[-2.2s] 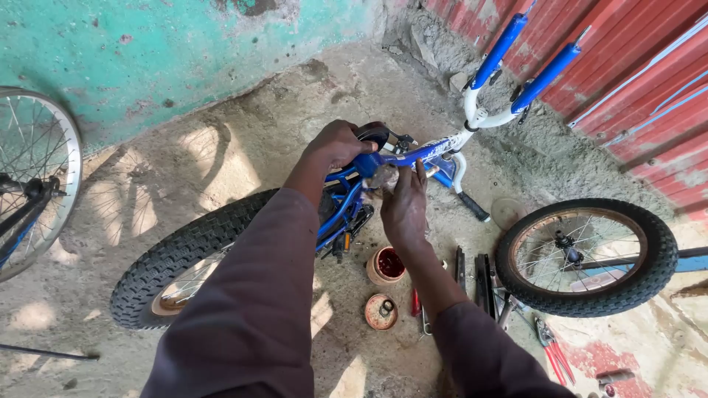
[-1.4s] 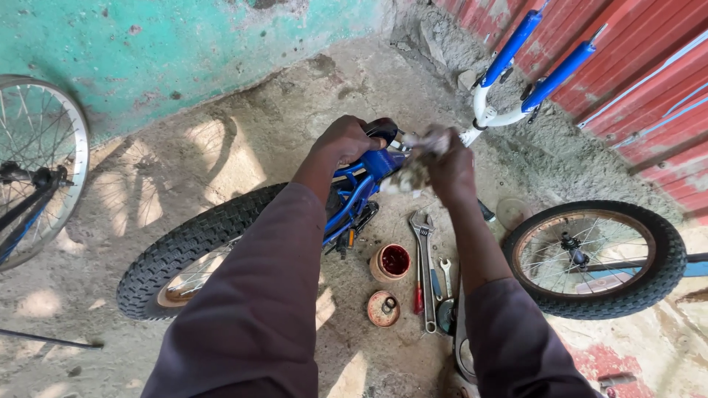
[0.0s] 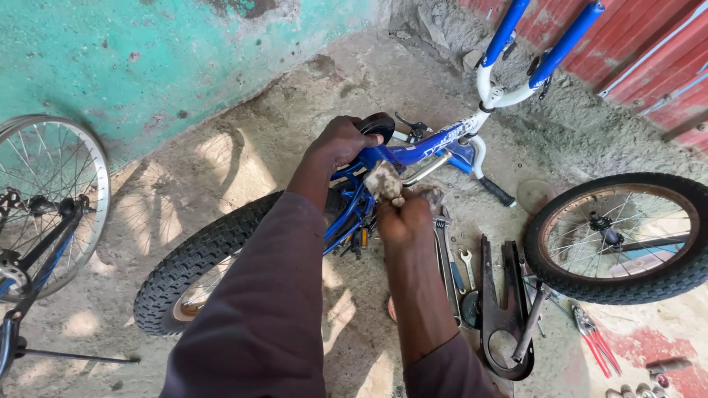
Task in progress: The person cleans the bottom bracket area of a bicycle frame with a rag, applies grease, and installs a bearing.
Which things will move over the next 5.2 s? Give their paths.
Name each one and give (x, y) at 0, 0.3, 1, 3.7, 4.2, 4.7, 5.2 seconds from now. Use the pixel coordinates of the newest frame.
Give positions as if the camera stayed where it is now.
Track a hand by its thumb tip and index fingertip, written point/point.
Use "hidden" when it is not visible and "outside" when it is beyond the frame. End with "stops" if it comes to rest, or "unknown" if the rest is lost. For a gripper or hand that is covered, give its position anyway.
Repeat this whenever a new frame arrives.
dirty grey rag: (393, 186) (418, 190) (421, 174) (464, 245) stops
dark metal ring nut: (408, 301) (408, 301) (408, 301) hidden hidden (405, 267) (447, 171)
right hand: (404, 182)/(402, 182) (433, 188)/(429, 188) (442, 152)/(429, 160) (398, 303)/(402, 299) (403, 297)/(407, 291) (406, 264)/(410, 257) (453, 167)/(458, 165)

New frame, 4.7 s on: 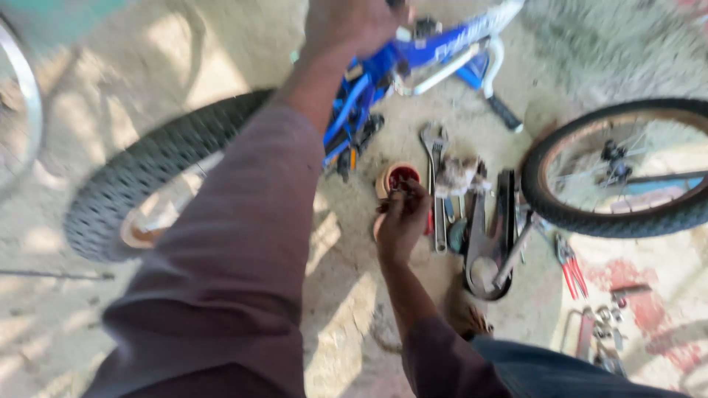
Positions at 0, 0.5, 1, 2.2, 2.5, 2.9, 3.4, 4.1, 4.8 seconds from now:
metal crank with black chainring: (396, 17) outside outside (390, 5) stops
dark metal ring nut: (398, 196) (474, 75) (481, 76) hidden hidden hidden hidden (439, 87) (446, 93)
thin metal washer ring: hidden hidden hidden (389, 142) (383, 134) (400, 123) (424, 78) (418, 74) (419, 73)
left hand: (413, 8)/(383, 2) outside outside/(339, 7) outside outside outside outside outside outside
right hand: (401, 195)/(407, 187) (474, 78)/(480, 75) (467, 85)/(463, 80) (387, 147)/(389, 144) (382, 140)/(387, 131) (394, 126)/(399, 114) (399, 90)/(417, 77) (391, 83)/(416, 76) (402, 88)/(415, 80)

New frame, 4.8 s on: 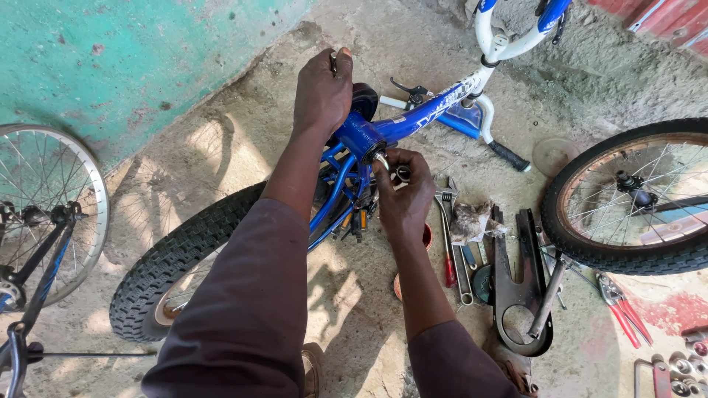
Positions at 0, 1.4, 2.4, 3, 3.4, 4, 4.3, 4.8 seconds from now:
thin metal washer ring: (381, 159) (369, 207) (372, 210) (375, 195) (384, 186) (381, 165) (377, 156) (377, 156)
left hand: (346, 48)/(334, 49) (345, 53)/(345, 77) stops
right hand: (378, 166)/(388, 159) (381, 212)/(376, 207) (386, 211)/(381, 211) (382, 194)/(380, 185) (395, 185)/(388, 176) (379, 178)/(399, 154) (374, 169)/(389, 158) (371, 164)/(388, 151)

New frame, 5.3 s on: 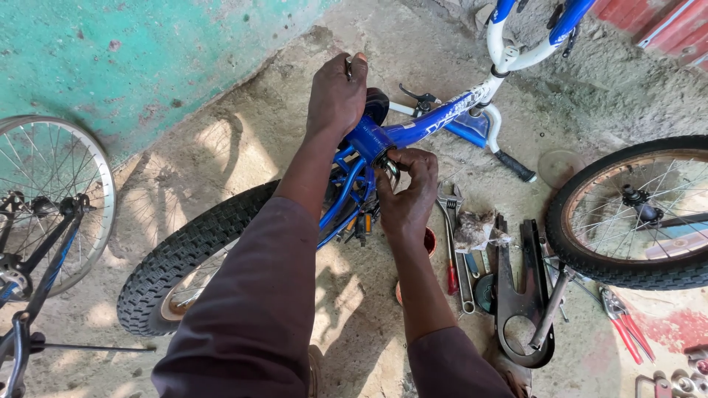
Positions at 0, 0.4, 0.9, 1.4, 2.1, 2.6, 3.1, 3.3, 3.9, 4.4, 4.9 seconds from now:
dirty grey rag: (476, 231) (476, 231) (476, 231) (476, 231) (489, 226) hidden outside outside outside outside outside
metal crank with black chainring: (376, 105) (374, 105) (373, 108) (380, 105) (356, 108) stops
left hand: (359, 53)/(358, 81) (358, 54)/(357, 81) (354, 63)/(357, 74) (377, 94)/(375, 94) (469, 243)/(469, 222) (551, 236)/(575, 156) (372, 239)/(393, 233) (350, 235)/(356, 216) (298, 214)/(301, 191) (382, 248)/(407, 246) (377, 257)/(401, 236)
right hand: (378, 171)/(391, 157) (380, 168)/(396, 160) (433, 203)/(430, 219) (396, 229)/(396, 233) (479, 226)/(479, 223) (653, 213)/(679, 134) (389, 325)/(398, 287) (422, 281)/(421, 260) (390, 299)/(387, 265) (390, 291)/(392, 277) (382, 279)/(369, 290)

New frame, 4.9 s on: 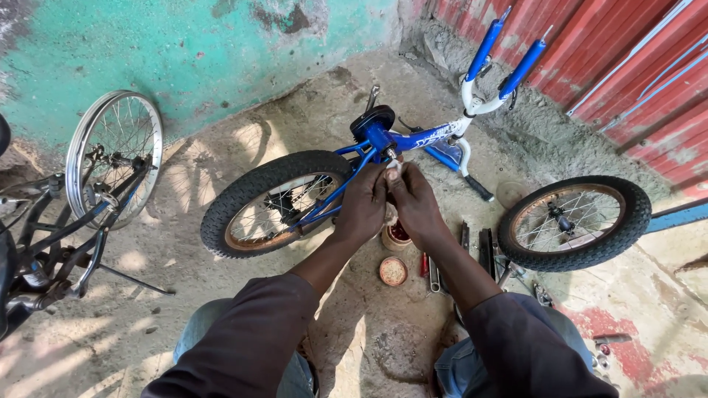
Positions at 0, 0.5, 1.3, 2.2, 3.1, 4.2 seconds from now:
dirty grey rag: (393, 182) (375, 224) (378, 208) (399, 232) (384, 217) (467, 235)
left hand: (388, 167)/(399, 163) (371, 153)/(387, 158) (367, 157)/(367, 139) (409, 183)/(409, 185) (382, 189)/(383, 183) (334, 212)/(332, 212)
right hand: (391, 168)/(383, 182) (408, 170)/(373, 167) (413, 170)/(383, 142) (417, 175)/(422, 173) (406, 200)/(401, 186) (410, 203)/(409, 202)

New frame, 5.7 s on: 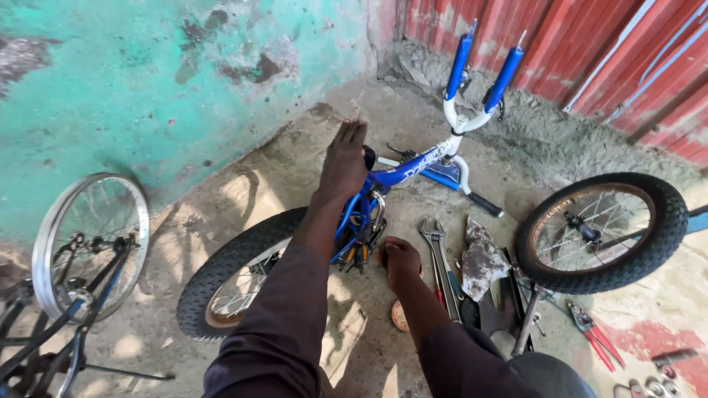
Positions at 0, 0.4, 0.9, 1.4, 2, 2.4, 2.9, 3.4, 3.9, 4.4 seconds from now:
dark metal ring nut: hidden (390, 234) (408, 211) (409, 207) (407, 191) (374, 195) (373, 191) (376, 191) (373, 191) (370, 187)
left hand: (361, 149)/(364, 121) (329, 156)/(331, 153) (325, 160)/(330, 161) (324, 162)/(330, 162) (323, 161)/(330, 161) (327, 152)/(330, 150) (334, 140)/(337, 135) (338, 142)/(345, 135) stops
right hand: (388, 244)/(387, 240) (397, 235)/(395, 230) (414, 216)/(413, 205) (415, 209)/(412, 200) (413, 197)/(412, 190) (379, 208)/(380, 192) (376, 193)/(379, 189) (375, 189)/(380, 191) (369, 197)/(377, 190) (372, 183)/(377, 180)

